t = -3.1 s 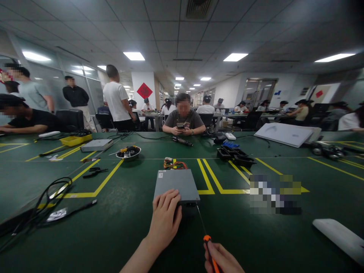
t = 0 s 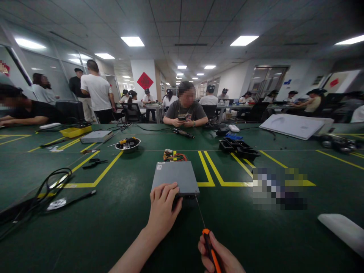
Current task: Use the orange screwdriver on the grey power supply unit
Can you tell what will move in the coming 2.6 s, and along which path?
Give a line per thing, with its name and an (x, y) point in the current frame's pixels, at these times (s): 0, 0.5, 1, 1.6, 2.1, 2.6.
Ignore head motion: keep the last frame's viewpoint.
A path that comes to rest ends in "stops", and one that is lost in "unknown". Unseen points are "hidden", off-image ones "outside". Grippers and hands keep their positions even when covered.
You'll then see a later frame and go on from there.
orange and black screwdriver: (206, 234) hidden hidden (194, 236) (187, 234) (188, 233)

